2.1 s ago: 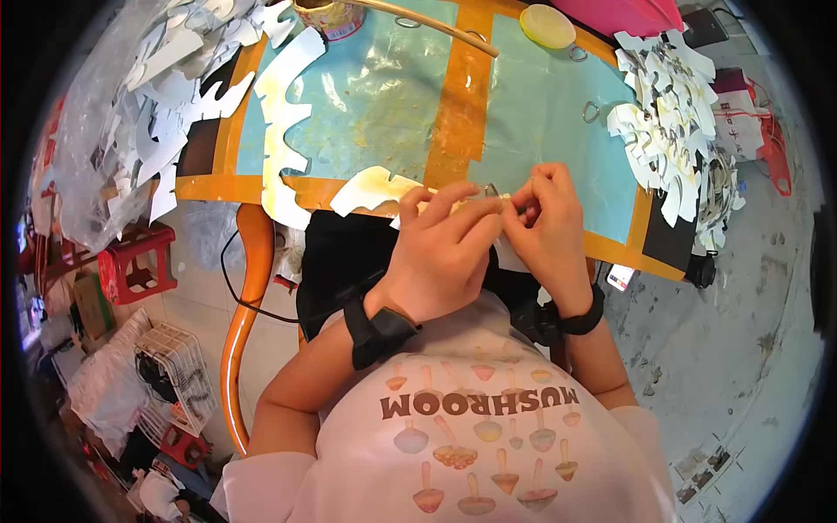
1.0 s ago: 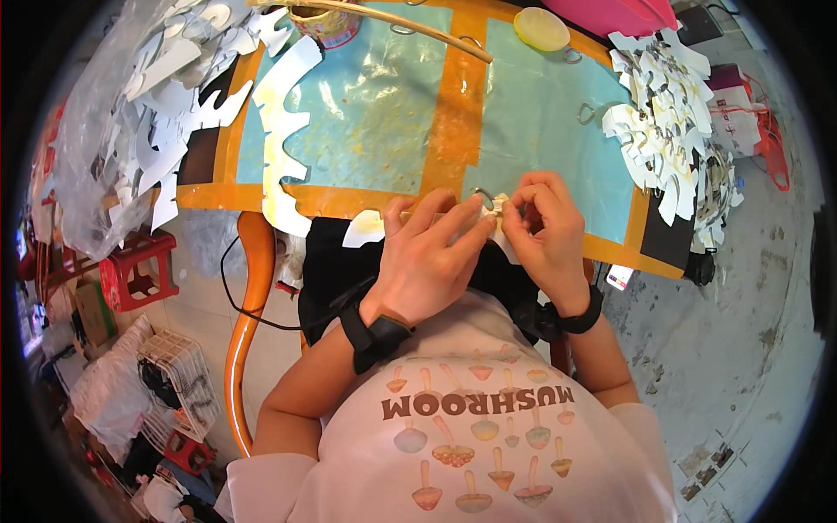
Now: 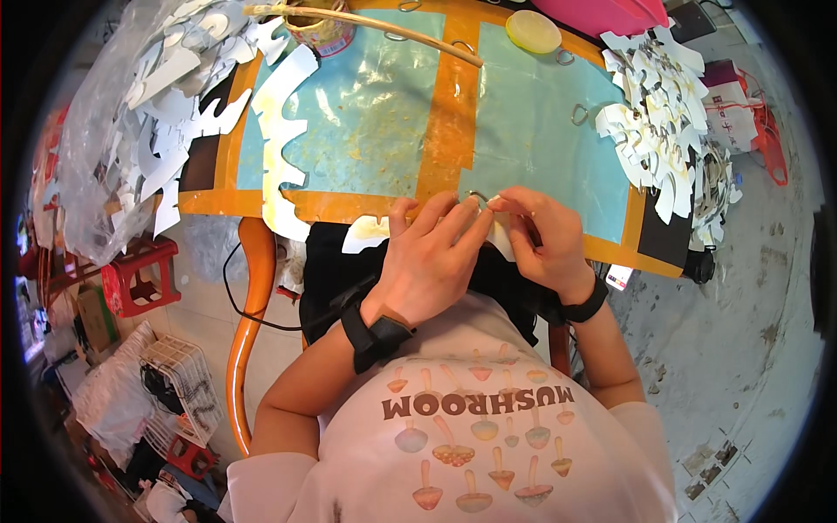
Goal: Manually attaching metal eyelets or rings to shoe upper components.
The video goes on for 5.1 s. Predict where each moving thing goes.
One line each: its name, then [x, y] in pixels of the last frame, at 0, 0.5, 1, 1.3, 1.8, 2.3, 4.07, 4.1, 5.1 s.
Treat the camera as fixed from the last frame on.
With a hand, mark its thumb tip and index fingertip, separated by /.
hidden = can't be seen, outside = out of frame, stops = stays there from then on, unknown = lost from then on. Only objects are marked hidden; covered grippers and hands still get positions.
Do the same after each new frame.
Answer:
white notched shoe upper piece: [377, 231] [378, 212] [385, 182] [377, 180] [377, 187] [373, 192] stops
left hand: [468, 242]/[485, 214] [462, 235]/[477, 211] [473, 215]/[479, 213] [479, 210]/[481, 203] [480, 206]/[480, 204] [472, 222]/[484, 212] stops
right hand: [517, 217]/[508, 192] [505, 232]/[506, 209] [510, 225]/[505, 210] [503, 212]/[503, 204] [506, 217]/[514, 191] [503, 214]/[497, 189] [509, 215]/[509, 204] [510, 217]/[509, 205] [505, 221]/[498, 203]

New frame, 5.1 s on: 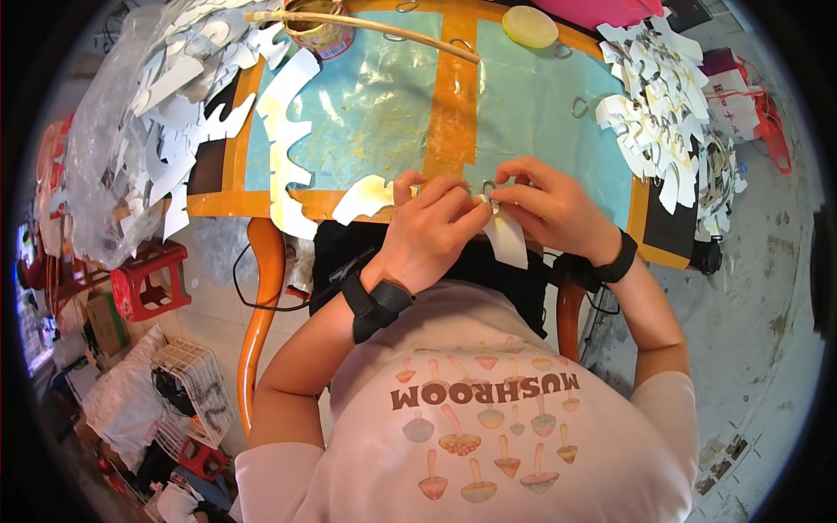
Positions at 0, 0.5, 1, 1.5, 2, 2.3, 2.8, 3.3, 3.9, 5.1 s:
white notched shoe upper piece: [378, 195] [376, 197] [379, 200] [378, 199] [373, 197] [382, 196] [416, 204] [412, 204] [425, 190] [433, 198]
left hand: [473, 221]/[482, 211] [473, 223]/[479, 212] [475, 224]/[484, 210] [476, 215]/[477, 207] [464, 214]/[474, 206] [455, 229]/[473, 218] [451, 242]/[472, 222] [457, 247]/[479, 223] [443, 246]/[471, 218] [436, 238]/[428, 245]
right hand: [509, 214]/[502, 197] [524, 212]/[514, 196] [529, 220]/[515, 206] [516, 212]/[504, 198] [511, 213]/[506, 204] [518, 230]/[508, 218] [524, 233]/[506, 217] [513, 238]/[501, 220] [492, 190]/[498, 197] [449, 244]/[455, 249]

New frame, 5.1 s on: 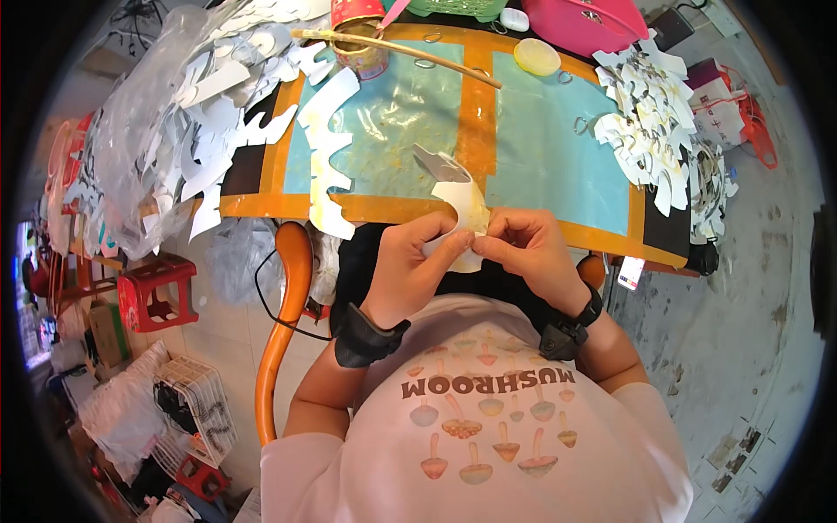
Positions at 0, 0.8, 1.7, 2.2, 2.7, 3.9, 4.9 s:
white notched shoe upper piece: [462, 203] [473, 212] [479, 197] [492, 220] [488, 248] [479, 247] [502, 272]
metal D-ring: hidden [497, 260] [499, 236] [489, 269] [490, 291] [490, 301] hidden
left hand: [466, 236]/[457, 245] [473, 268]/[465, 262] [486, 231]/[496, 221] [482, 257]/[494, 248] [479, 271]/[494, 270] [482, 271]/[501, 267] [483, 282]/[486, 293]
right hand: [477, 242]/[481, 247] [495, 235]/[494, 250] [509, 206]/[489, 207] [500, 264]/[505, 230] [505, 252]/[491, 266] [497, 266]/[502, 275] [504, 268]/[485, 270]

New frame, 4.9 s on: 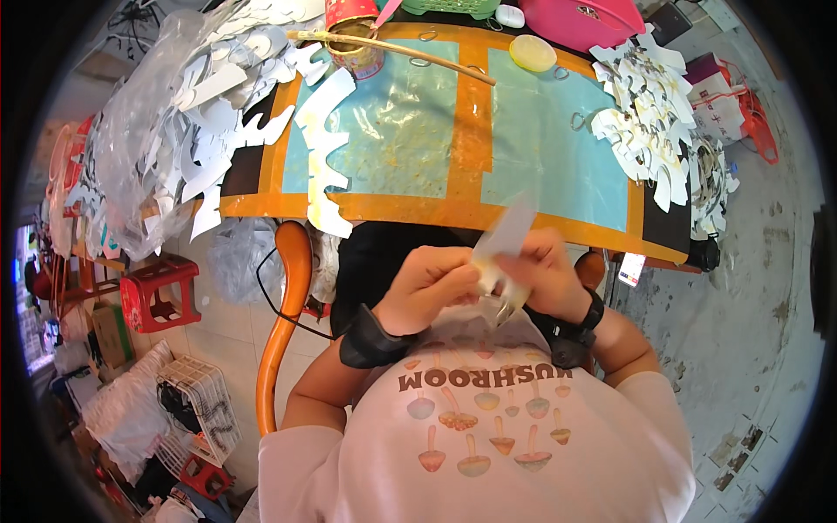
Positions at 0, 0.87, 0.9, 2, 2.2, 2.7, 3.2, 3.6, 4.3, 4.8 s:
white notched shoe upper piece: [497, 268] [491, 244] [494, 244] [488, 234] [487, 231] [483, 245] [514, 256] [467, 265] [466, 275] [483, 268]
metal D-ring: hidden hidden hidden hidden hidden [489, 265] [478, 227] [482, 226] [489, 239] [489, 241]
left hand: [478, 279]/[482, 290] [477, 265]/[463, 275] [478, 267]/[462, 276] [478, 258]/[474, 254] [475, 254]/[476, 252] [469, 251]/[469, 254] [459, 253]/[454, 248] [462, 253]/[455, 250] [464, 255]/[464, 252] [465, 258]/[468, 250]
right hand: [500, 265]/[481, 267] [497, 280]/[475, 243] [496, 277]/[475, 243] [489, 260]/[480, 255] [492, 254]/[487, 250] [495, 236]/[480, 256] [519, 224]/[483, 248] [498, 245]/[499, 234] [496, 258]/[507, 247] [504, 258]/[506, 251]

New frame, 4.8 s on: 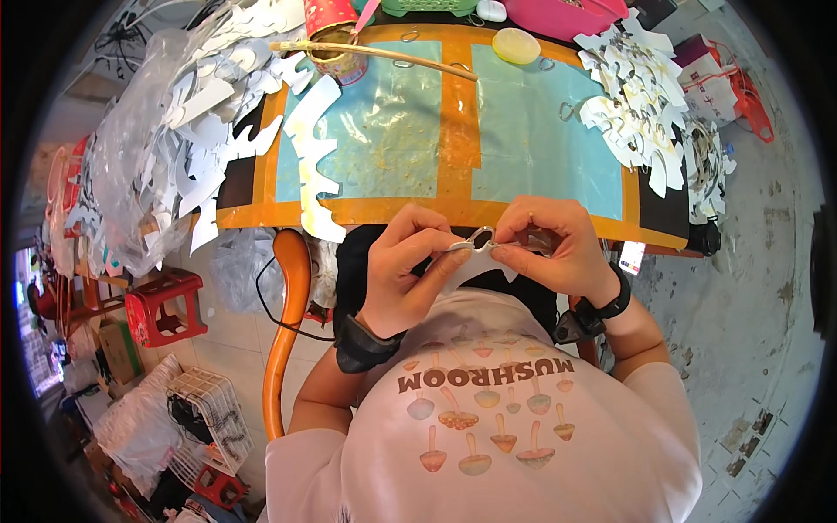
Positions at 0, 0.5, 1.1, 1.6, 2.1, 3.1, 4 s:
white notched shoe upper piece: [476, 265] [485, 287] [482, 299] [470, 291] [464, 278] [500, 252] [444, 238]
metal D-ring: [481, 238] [476, 250] [472, 282] [474, 268] [472, 256] [474, 234] [470, 287]
left hand: [459, 256]/[461, 248] [461, 268]/[463, 243] [471, 309]/[460, 286] [470, 286]/[468, 264] [467, 275]/[471, 255] [448, 249]/[445, 242] [428, 263]/[431, 272]
right hand: [497, 254]/[498, 246] [495, 260]/[488, 260] [493, 287]/[491, 280] [495, 284]/[494, 283] [490, 272]/[490, 259] [480, 264]/[494, 231] [498, 269]/[443, 177]

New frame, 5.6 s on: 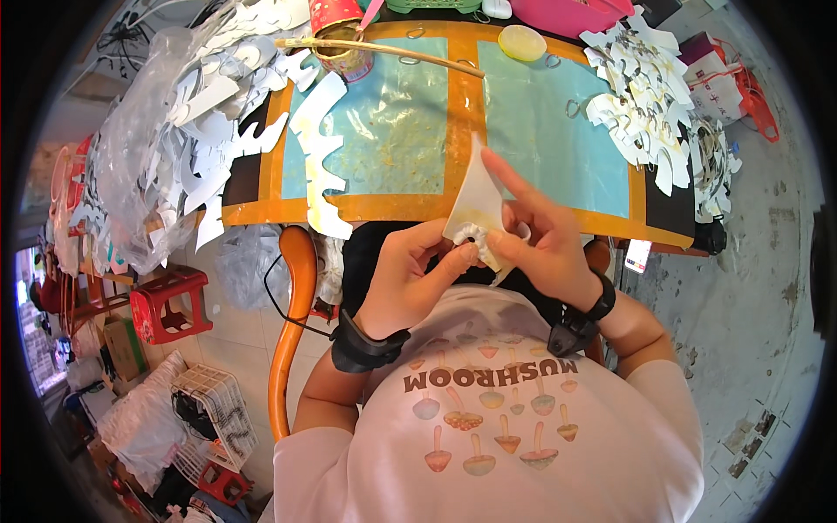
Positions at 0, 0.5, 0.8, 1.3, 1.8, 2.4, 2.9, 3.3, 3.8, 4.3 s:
white notched shoe upper piece: [476, 222] [456, 215] [461, 206] [466, 208] [492, 181] [500, 184] [504, 186] [527, 164] [508, 150] [471, 181]
metal D-ring: hidden hidden hidden hidden hidden hidden hidden [553, 155] [545, 163] [502, 197]
metal D-ring: [573, 107] [573, 107] [573, 107] [573, 107] [573, 107] [573, 107] [601, 111] [581, 159] [552, 152] [498, 180]
left hand: [474, 251]/[481, 236] [466, 239]/[466, 227] [465, 235]/[459, 228] [467, 234]/[476, 227] [462, 183]/[473, 187] [459, 189]/[448, 202] [526, 163]/[528, 153] [531, 132]/[536, 122] [516, 171]/[498, 169] [471, 196]/[465, 192]
right hand: [496, 238]/[488, 160] [487, 232]/[489, 223] [480, 224]/[490, 220] [491, 215]/[491, 213] [533, 197]/[523, 128] [592, 109]/[579, 93] [598, 114]/[593, 102] [583, 159]/[573, 150] [560, 147]/[557, 146] [504, 183]/[505, 181]

